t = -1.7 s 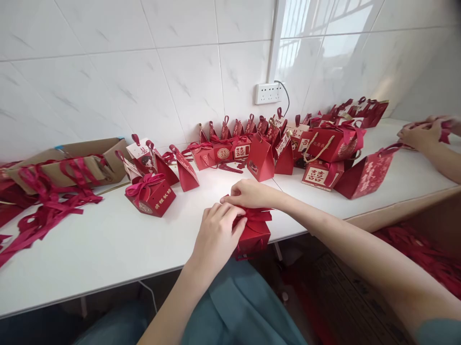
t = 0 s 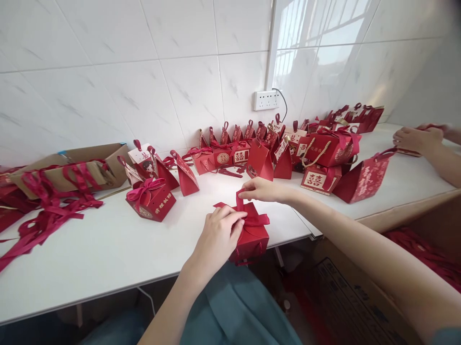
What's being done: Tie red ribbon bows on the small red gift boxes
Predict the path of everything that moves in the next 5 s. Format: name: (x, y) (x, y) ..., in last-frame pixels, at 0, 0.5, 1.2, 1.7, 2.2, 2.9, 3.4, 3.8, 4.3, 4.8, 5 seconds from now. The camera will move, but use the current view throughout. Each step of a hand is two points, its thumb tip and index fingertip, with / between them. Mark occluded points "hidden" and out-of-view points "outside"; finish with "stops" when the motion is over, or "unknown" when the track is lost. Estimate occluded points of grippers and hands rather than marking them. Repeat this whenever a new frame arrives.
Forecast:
red gift box with ribbon and cord handles: (250, 234) (246, 233) (247, 232) (247, 232) (247, 233) (249, 235) (248, 239) (246, 234) (258, 222) stops
left hand: (240, 220)/(249, 215) (223, 219)/(219, 224) (225, 224)/(219, 237) (223, 224)/(219, 236) (227, 205)/(230, 210) (237, 202)/(231, 212) (232, 209)/(226, 221) (225, 220)/(224, 232) (240, 246)/(244, 242) (247, 239)/(260, 233) (249, 248)/(258, 245)
right hand: (237, 197)/(243, 201) (256, 202)/(271, 217) (259, 212)/(273, 221) (262, 216)/(269, 221) (250, 200)/(256, 205) (236, 203)/(243, 206) (245, 199)/(250, 201) (255, 261)/(252, 211) (285, 207)/(276, 184) (275, 240)/(262, 207) (276, 244)/(269, 188)

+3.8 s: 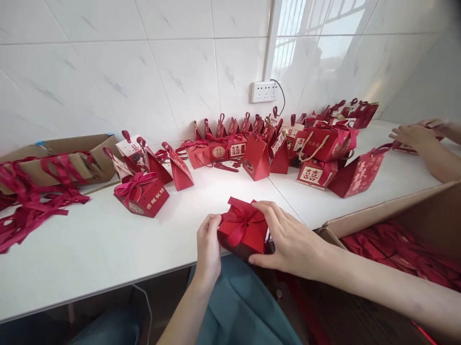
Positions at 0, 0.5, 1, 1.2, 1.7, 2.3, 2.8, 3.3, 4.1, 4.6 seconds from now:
red gift box with ribbon and cord handles: (243, 230) (256, 218) (256, 216) (256, 215) (257, 215) (255, 212) (262, 212) (263, 214) (262, 221) (262, 220)
left hand: (221, 216)/(220, 228) (237, 243)/(241, 239) (244, 235)/(258, 228) (246, 244)/(255, 241) (234, 202)/(234, 212) (239, 196)/(239, 193) (254, 204)/(256, 206) (254, 206)/(258, 209) (256, 207)/(257, 210) (255, 200)/(251, 197)
right hand: (252, 257)/(250, 206) (283, 202)/(274, 178) (272, 235)/(259, 202) (273, 239)/(266, 183) (268, 235)/(265, 184) (263, 232)/(253, 217) (265, 240)/(255, 236) (264, 243)/(254, 242) (280, 215)/(292, 228) (293, 199)/(295, 210)

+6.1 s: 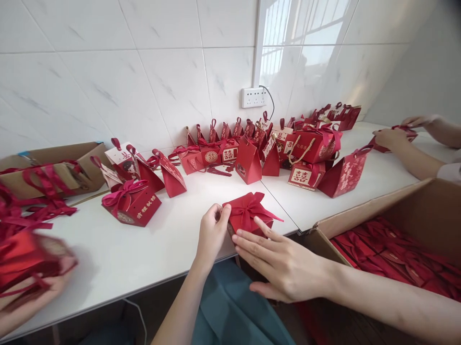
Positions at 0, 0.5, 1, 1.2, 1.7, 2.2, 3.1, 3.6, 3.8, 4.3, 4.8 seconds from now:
red gift box with ribbon and cord handles: (249, 218) (252, 219) (261, 214) (266, 215) (394, 191) outside outside outside outside outside outside
left hand: (230, 205)/(223, 222) (237, 206)/(236, 210) (269, 236)/(276, 236) (271, 238)/(276, 239) (325, 256)/(330, 232) (324, 263)/(345, 252) (333, 264)/(349, 254) (329, 260)/(349, 252) (326, 257)/(345, 255) (321, 254)/(340, 258) (326, 258)/(344, 260)
right hand: (252, 287)/(235, 253) (259, 234)/(254, 181) (265, 230)/(286, 180) (270, 233)/(294, 181) (459, 203)/(400, 174) outside outside unknown

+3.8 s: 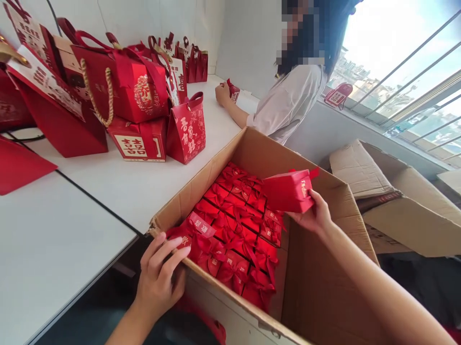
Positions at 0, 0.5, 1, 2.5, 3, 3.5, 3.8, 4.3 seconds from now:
red gift box with ribbon and cord handles: (290, 192) (291, 203) (291, 228) hidden hidden hidden hidden hidden
left hand: (178, 256)/(189, 249) (174, 255)/(187, 253) (180, 255)/(190, 253) (176, 260)/(196, 239) unknown
right hand: (305, 192)/(294, 190) (301, 198)/(280, 199) (298, 246)/(300, 213) unknown

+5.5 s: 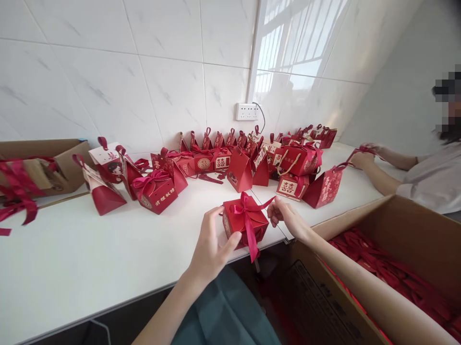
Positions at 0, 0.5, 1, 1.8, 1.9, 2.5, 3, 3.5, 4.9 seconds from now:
red gift box with ribbon and cord handles: (245, 222) (245, 222) (249, 228) (244, 219) (246, 221) (247, 231) (246, 240) (251, 240) (248, 239)
left hand: (233, 232)/(223, 210) (234, 238)/(244, 234) (245, 236)/(253, 231) (199, 164)/(202, 167) (218, 157)/(222, 163) (194, 163)/(198, 159) (241, 226)/(231, 226) (239, 227)/(229, 234) (230, 225)/(225, 230)
right hand: (274, 198)/(269, 219) (263, 210)/(269, 228) (266, 224)/(271, 242) (304, 148)/(290, 153) (292, 147)/(273, 142) (345, 182)/(329, 197) (258, 230)/(266, 225) (261, 223)/(268, 225) (266, 217)/(274, 226)

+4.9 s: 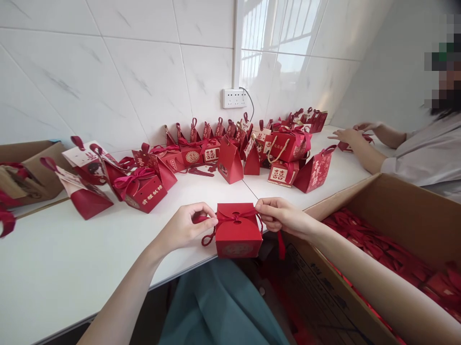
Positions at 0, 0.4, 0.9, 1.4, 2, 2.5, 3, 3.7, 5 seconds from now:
red gift box with ribbon and cord handles: (238, 230) (237, 230) (236, 233) (236, 233) (239, 234) (237, 235) (237, 235) (235, 246) (242, 243)
left hand: (218, 218)/(214, 223) (209, 216)/(205, 220) (210, 220)/(207, 224) (207, 228)/(207, 234) (224, 223)/(214, 231) (228, 221)/(221, 228) (223, 221)/(210, 230) (226, 224)/(219, 237) (231, 224)/(227, 236)
right hand: (254, 206)/(263, 214) (253, 207)/(258, 208) (228, 216)/(227, 220) (230, 213)/(231, 217) (230, 215)/(230, 220) (251, 201)/(253, 208) (250, 213)/(249, 212) (248, 223)/(252, 224) (249, 222)/(259, 232)

